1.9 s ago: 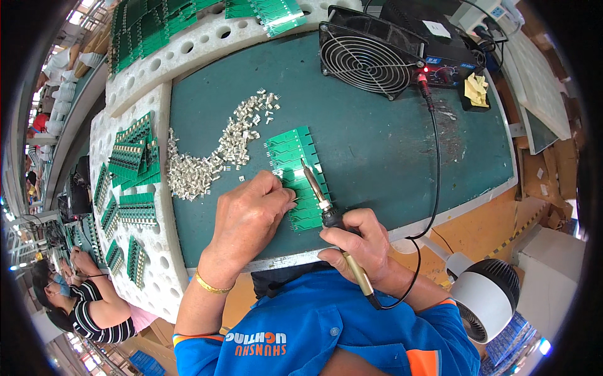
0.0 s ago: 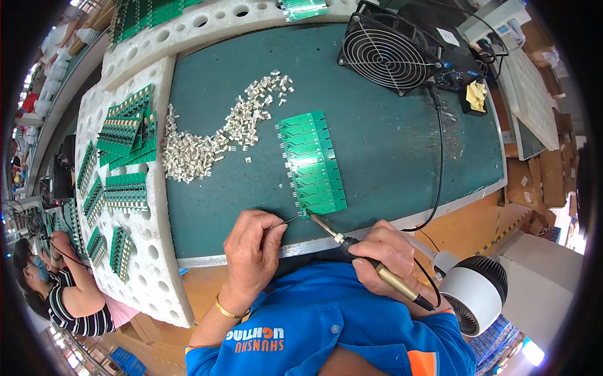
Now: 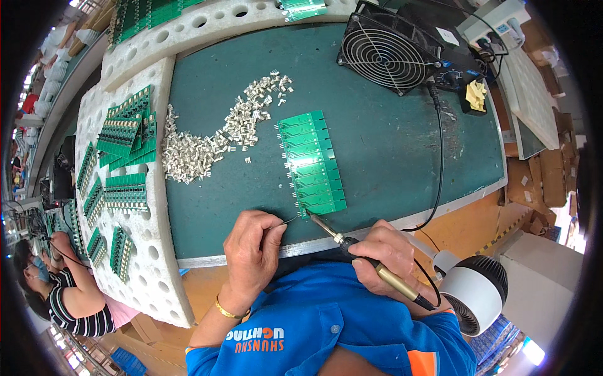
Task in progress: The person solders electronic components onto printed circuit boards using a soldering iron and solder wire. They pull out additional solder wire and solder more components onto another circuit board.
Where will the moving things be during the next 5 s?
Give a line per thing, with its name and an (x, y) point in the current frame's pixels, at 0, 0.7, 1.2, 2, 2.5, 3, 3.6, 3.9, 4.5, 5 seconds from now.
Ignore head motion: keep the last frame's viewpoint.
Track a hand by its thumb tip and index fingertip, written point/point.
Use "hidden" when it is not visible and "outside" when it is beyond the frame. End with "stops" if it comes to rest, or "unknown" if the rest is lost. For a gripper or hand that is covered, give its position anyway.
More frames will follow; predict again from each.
soldering iron with gold and black handle: (353, 247) (350, 246) (350, 247) (348, 250) (347, 254) (347, 256) (347, 257) (353, 257) (358, 212) (347, 179)
thin solder wire: (289, 221) (290, 221) (291, 221) (293, 222) (293, 223) (294, 224) (295, 223) (293, 223) (278, 219) (284, 238)
left hand: (282, 224)/(275, 223) (282, 225)/(277, 225) (285, 224)/(278, 224) (286, 226)/(283, 224) (287, 226)/(282, 225) (287, 227)/(284, 226) (288, 226)/(285, 224) (286, 226)/(282, 225) (276, 221)/(267, 223) (287, 221)/(283, 210)
right hand: (348, 260)/(352, 249) (344, 264)/(350, 247) (343, 266)/(349, 249) (341, 268)/(346, 252) (340, 274)/(346, 256) (339, 277)/(347, 257) (339, 279)/(347, 258) (345, 279)/(353, 258) (332, 248)/(346, 227) (331, 204)/(335, 189)

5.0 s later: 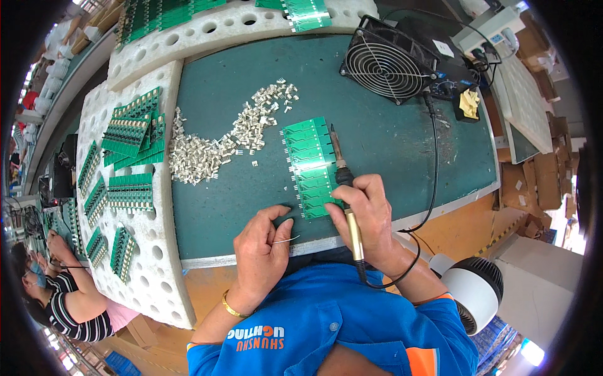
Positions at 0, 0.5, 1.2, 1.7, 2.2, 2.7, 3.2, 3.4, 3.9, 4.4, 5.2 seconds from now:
soldering iron with gold and black handle: (346, 183) (348, 160) (366, 113) (348, 101) (344, 107) (343, 109) (339, 112) (338, 113) (337, 112) (332, 115) (344, 102)
green circuit board panel: (313, 167) (283, 143) (271, 156) (286, 173) (280, 171) (279, 170) (275, 170) (275, 170) (272, 171) (271, 173) (281, 158)
left hand: (288, 224)/(284, 213) (266, 220)/(279, 202) (252, 218)/(257, 194) (257, 223)/(264, 196) (259, 223)/(258, 192) (257, 220)/(256, 191) (254, 218)/(254, 192) (254, 218)/(253, 192) (249, 217)/(251, 194) (249, 213)/(252, 194) (271, 212)/(265, 192)
right hand: (331, 207)/(335, 193) (314, 191)/(339, 171) (337, 139)/(355, 124) (319, 126)/(334, 109) (316, 131)/(328, 116) (315, 133)/(328, 119) (315, 133)/(325, 121) (314, 133)/(324, 121) (314, 135)/(322, 121) (311, 138)/(319, 124) (298, 148)/(323, 110)

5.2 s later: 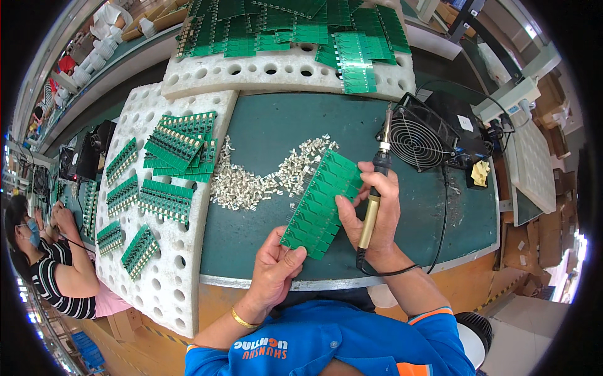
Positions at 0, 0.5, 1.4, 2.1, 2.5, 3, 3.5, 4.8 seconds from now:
soldering iron with gold and black handle: (381, 168) (376, 171) (381, 177) (382, 178) (381, 178) (382, 177) (380, 177) (361, 169)
green circuit board panel: (321, 204) (319, 214) (319, 215) (320, 215) (320, 215) (320, 215) (319, 213) (322, 219)
left hand: (302, 247)/(299, 230) (294, 247)/(293, 237) (298, 225)/(297, 220) (299, 224)/(296, 221) (299, 224)/(296, 221) (298, 224)/(294, 221) (298, 234)/(289, 221) (291, 256)/(288, 247)
right hand: (337, 198)/(365, 173) (341, 200)/(364, 181) (345, 203)/(368, 191) (344, 204)/(368, 192) (344, 204)/(368, 192) (344, 203)/(367, 192) (345, 201)/(366, 189) (325, 206)/(353, 179)

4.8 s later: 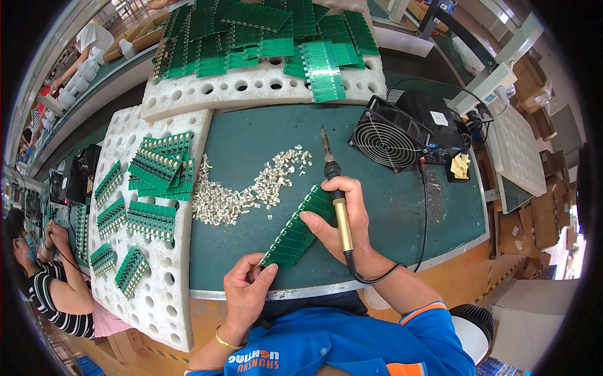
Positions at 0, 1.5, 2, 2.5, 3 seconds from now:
right hand: (301, 215)/(326, 186) (304, 212)/(326, 187) (306, 212)/(326, 187) (309, 207)/(328, 188) (312, 204)/(327, 185)

